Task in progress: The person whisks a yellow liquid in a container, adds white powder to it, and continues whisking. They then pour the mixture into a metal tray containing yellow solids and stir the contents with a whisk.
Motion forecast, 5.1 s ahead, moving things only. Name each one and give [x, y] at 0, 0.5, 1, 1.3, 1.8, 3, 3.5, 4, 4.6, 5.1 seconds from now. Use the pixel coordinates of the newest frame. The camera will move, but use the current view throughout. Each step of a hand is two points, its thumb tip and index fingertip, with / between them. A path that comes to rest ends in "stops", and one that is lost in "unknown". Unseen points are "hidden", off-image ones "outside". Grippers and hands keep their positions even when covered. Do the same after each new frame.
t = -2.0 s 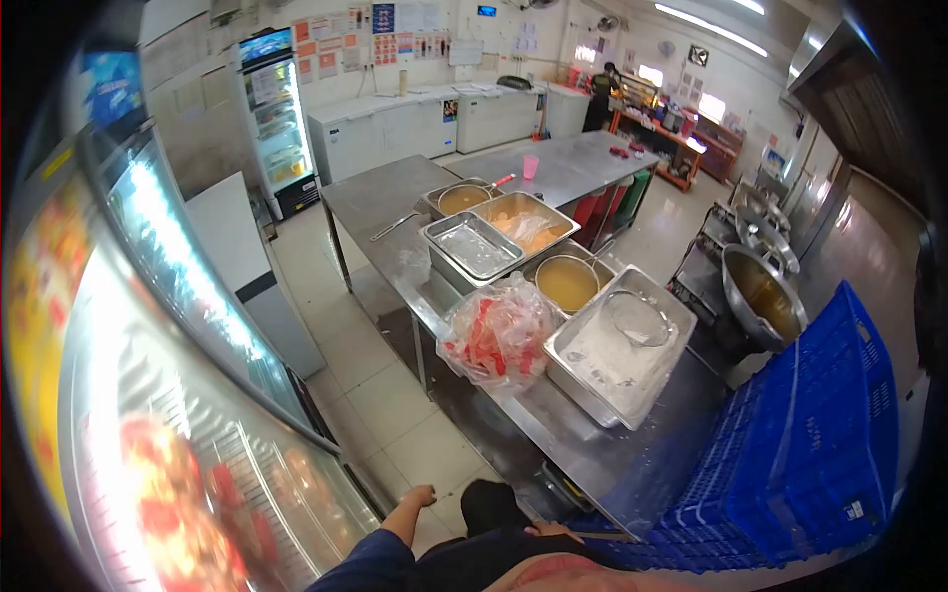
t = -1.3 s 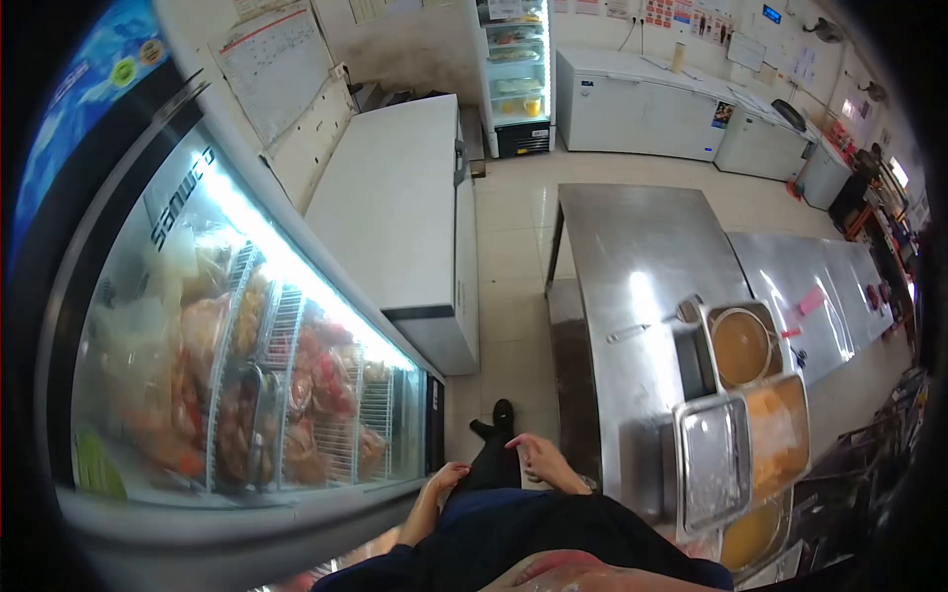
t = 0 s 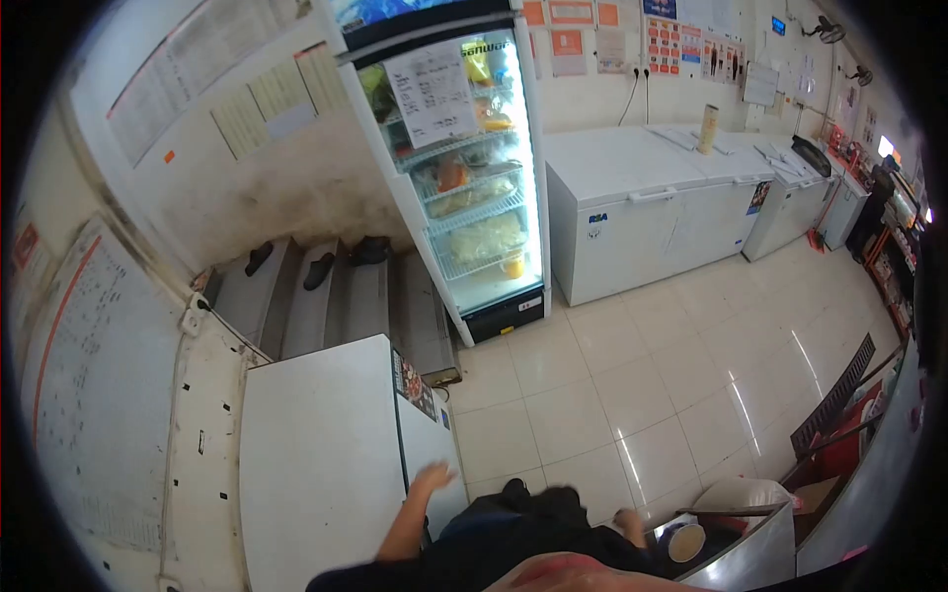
left hand: [459, 471]/[447, 467] [501, 346]/[493, 345] [626, 277]/[622, 279] [713, 222]/[711, 224] [764, 242]/[759, 245] [879, 274]/[874, 276] [903, 299]/[900, 301] unknown
right hand: [614, 514]/[619, 509] [670, 451]/[671, 448] [747, 301]/[752, 290] [748, 375]/[749, 381] [821, 281]/[819, 280] [901, 306]/[902, 301] [883, 346]/[881, 350] unknown

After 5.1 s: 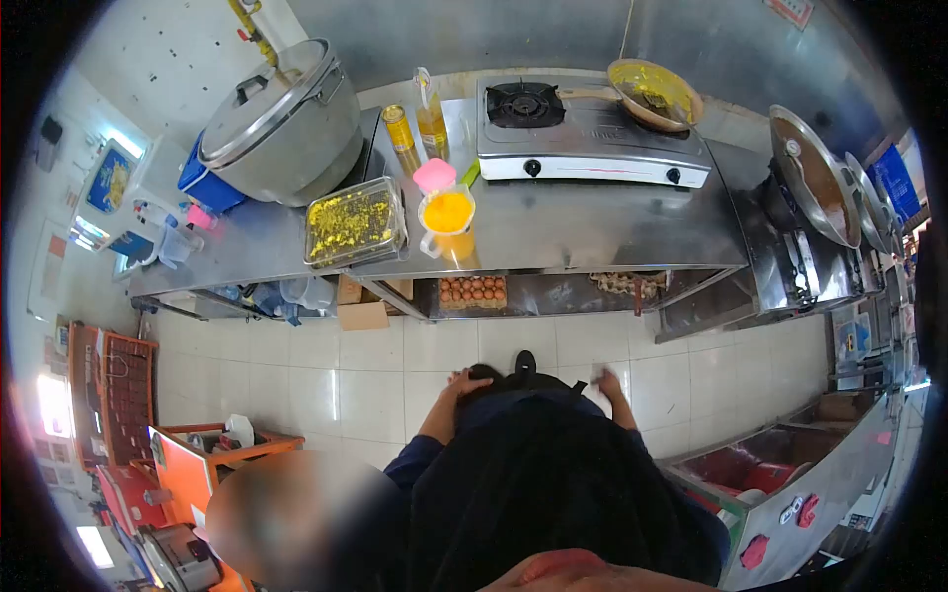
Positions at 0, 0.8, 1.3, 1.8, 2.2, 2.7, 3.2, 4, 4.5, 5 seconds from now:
metal whisk: hidden hidden hidden hidden hidden [588, 339] [471, 182] [461, 181] stops
pink plastic lid: [434, 175] [434, 175] [434, 175] [434, 175] [434, 175] [434, 175] [434, 175] [434, 175] [428, 180] [398, 144]
green-handled knife: [470, 175] [470, 175] [470, 175] [470, 175] [470, 175] [470, 175] [470, 175] [470, 175] [462, 174] [453, 142]
left hand: [493, 380]/[476, 368] [522, 394]/[514, 398] [617, 441]/[585, 410] [608, 409]/[588, 403] [607, 415]/[590, 409] [575, 428]/[559, 423] [459, 282]/[436, 262] [405, 187]/[400, 163] [438, 195]/[444, 162] [406, 142]/[401, 127]
right hand: [595, 375]/[594, 371] [652, 404]/[649, 408] [668, 335]/[666, 334] [661, 281]/[665, 274] [674, 268]/[676, 268] [643, 344]/[635, 353] [501, 153]/[497, 147] [474, 164]/[471, 167] [460, 190]/[454, 181] [458, 153]/[448, 140]

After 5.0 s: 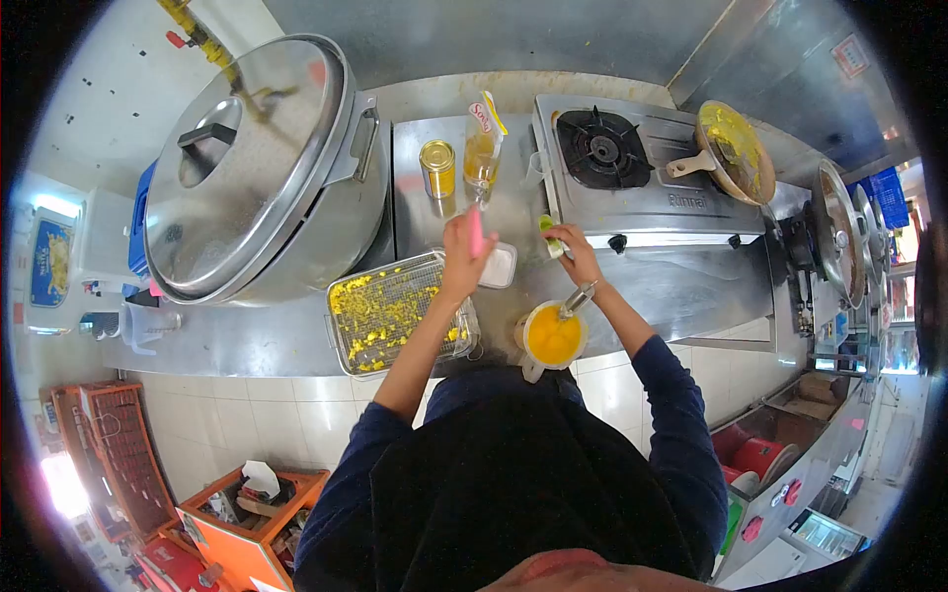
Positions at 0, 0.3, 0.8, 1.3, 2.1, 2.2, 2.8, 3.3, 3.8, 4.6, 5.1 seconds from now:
pink plastic lid: [476, 232] [461, 292] [460, 319] [483, 311] [468, 322] [460, 325] [446, 329] [437, 332] [436, 331] [404, 363] [403, 364]
green-handled knife: [551, 231] [560, 226] [561, 200] [524, 253] [545, 254] [546, 257] [530, 269] [541, 256] [630, 314] [520, 265] [527, 270]
left hand: [497, 239]/[479, 206] [436, 259]/[467, 250] [436, 288]/[461, 280] [461, 273]/[485, 270] [440, 290]/[463, 285] [431, 294]/[457, 288] [405, 303]/[448, 294] [393, 309]/[435, 297] [396, 307]/[437, 299] [360, 354]/[397, 334] [358, 357]/[393, 335]
right hand: [558, 247]/[548, 231] [558, 206]/[561, 202] [543, 209]/[538, 192] [516, 254]/[504, 244] [549, 244]/[534, 242] [547, 251]/[534, 244] [522, 273]/[513, 262] [547, 248]/[535, 247] [640, 309]/[627, 293] [514, 272]/[513, 264] [526, 265]/[519, 268]

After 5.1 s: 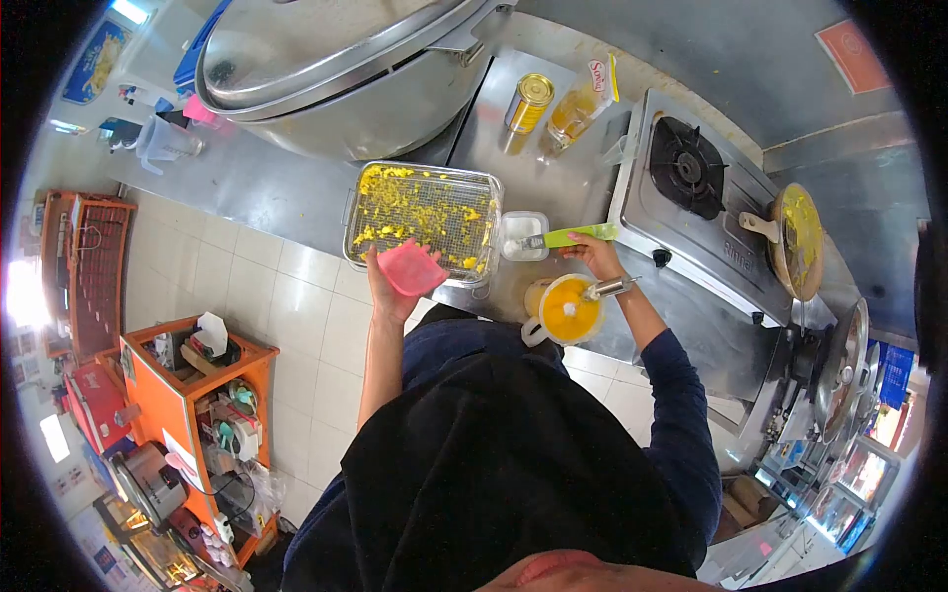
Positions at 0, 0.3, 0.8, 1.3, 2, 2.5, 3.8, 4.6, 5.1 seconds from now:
pink plastic lid: [410, 269] [411, 264] [442, 247] [441, 239] [412, 242] [477, 234] [586, 189] [590, 179] [590, 179]
small square tub of white powder: [523, 235] [523, 235] [523, 235] [523, 235] [523, 235] [523, 235] [586, 198] [582, 190] [582, 190]
green-handled knife: [570, 237] [602, 232] [642, 341] [565, 242] [567, 228] [662, 303] [646, 374] [691, 367] [638, 210]
small yellow can: [529, 105] [529, 105] [529, 105] [529, 105] [529, 105] [529, 105] [529, 105] [550, 188] [570, 213]
round gold can lid: [536, 89] [536, 89] [536, 89] [536, 89] [536, 89] [536, 89] [536, 89] [551, 173] [523, 208]
left hand: [370, 242]/[414, 236] [374, 235]/[419, 232] [415, 205]/[462, 212] [414, 200]/[459, 200] [380, 208]/[422, 204] [491, 225]/[494, 197] [610, 198]/[606, 156] [554, 198]/[572, 167] [556, 227]/[539, 193]
right hand: [574, 231]/[565, 230] [613, 228]/[603, 226] [645, 344]/[642, 338] [556, 245]/[567, 244] [561, 224]/[566, 222] [664, 302]/[659, 296] [641, 378]/[655, 364] [686, 368]/[695, 357] [631, 208]/[634, 206]

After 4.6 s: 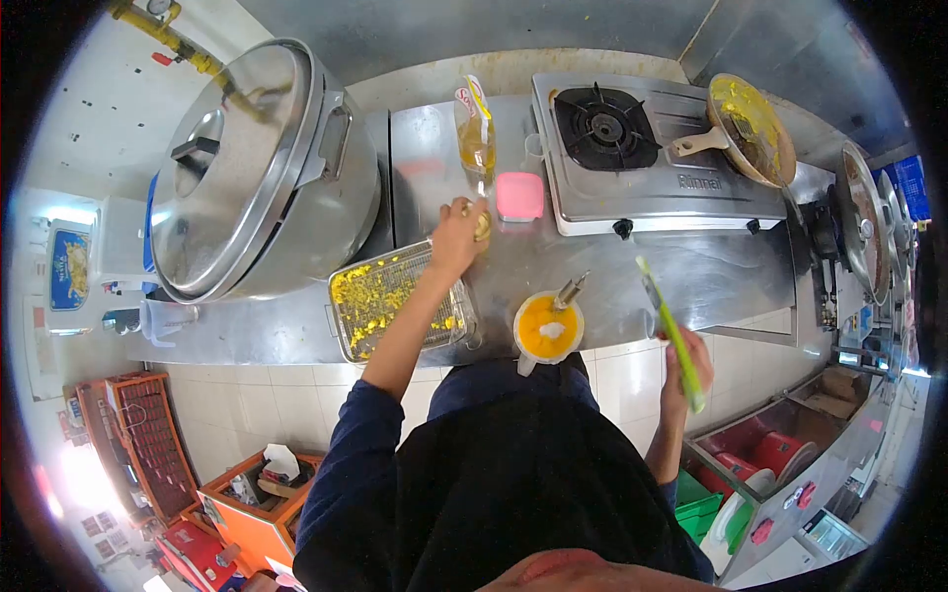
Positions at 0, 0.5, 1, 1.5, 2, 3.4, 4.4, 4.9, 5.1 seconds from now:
green-handled knife: [673, 334] [542, 210] [513, 212] [562, 204] [588, 363] [504, 235] [571, 385] [576, 377] [579, 378]
small yellow can: [477, 228] [499, 244] [498, 244] [492, 262] stops
round gold can lid: [470, 216] [457, 262] [480, 265] [453, 283] [440, 295] [387, 338] [440, 303] [438, 289] [466, 271]
left hand: [483, 236]/[482, 202] [494, 263]/[462, 242] [505, 259]/[472, 250] [485, 274]/[449, 266] [470, 288]/[435, 280] [409, 323]/[378, 326] [423, 287]/[458, 287] [424, 275]/[450, 272] [477, 276]/[464, 249]
right hand: [667, 338]/[672, 322] [536, 218]/[541, 213] [505, 228]/[509, 223] [570, 200]/[566, 199] [602, 373]/[598, 359] [521, 221]/[516, 219] [587, 393]/[581, 373] [596, 388]/[589, 370] [598, 385]/[593, 371]

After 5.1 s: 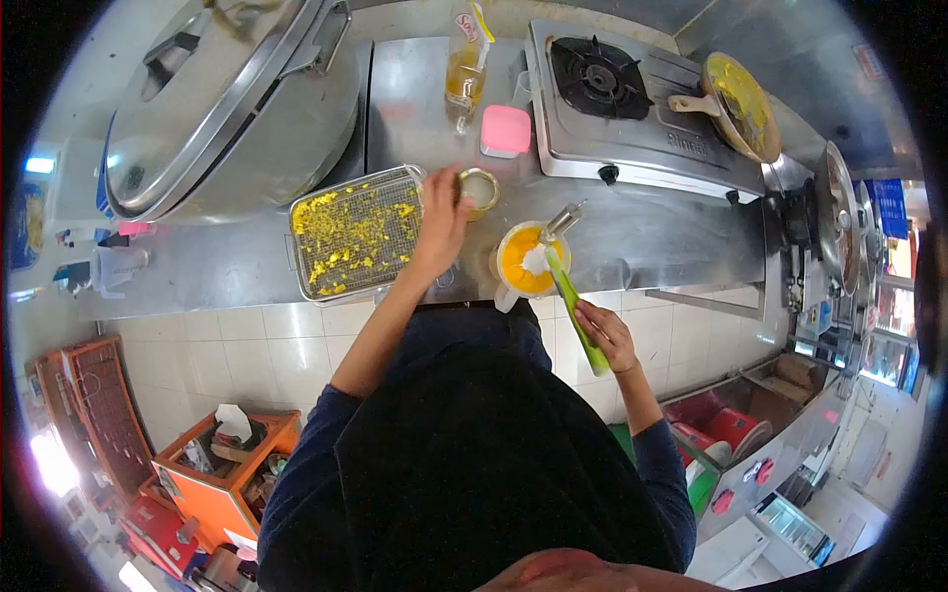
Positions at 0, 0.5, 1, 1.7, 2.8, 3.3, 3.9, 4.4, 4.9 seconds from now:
metal whisk: [560, 225] [560, 225] [560, 221] [553, 243] [549, 257] [535, 260] [534, 269] [521, 275] [523, 290]
green-handled knife: [576, 309] [607, 244] [561, 201] stops
round gold can lid: [453, 189] [485, 184] [474, 180] stops
clear plastic measuring jug: [532, 259] [532, 259] [532, 259] [525, 260] [516, 260] [502, 259] [494, 260] stops
left hand: [467, 194]/[455, 164] [505, 196]/[496, 158] [471, 219]/[456, 187] [522, 288]/[513, 279] [515, 286]/[506, 280] [506, 286]/[493, 280] stops
right hand: [588, 324]/[583, 308] [611, 238]/[600, 232] [578, 185]/[562, 190] [510, 174]/[530, 210] [497, 194]/[519, 225] [487, 183]/[511, 219] [491, 185]/[511, 222] [473, 203]/[496, 237] [487, 194]/[509, 235]

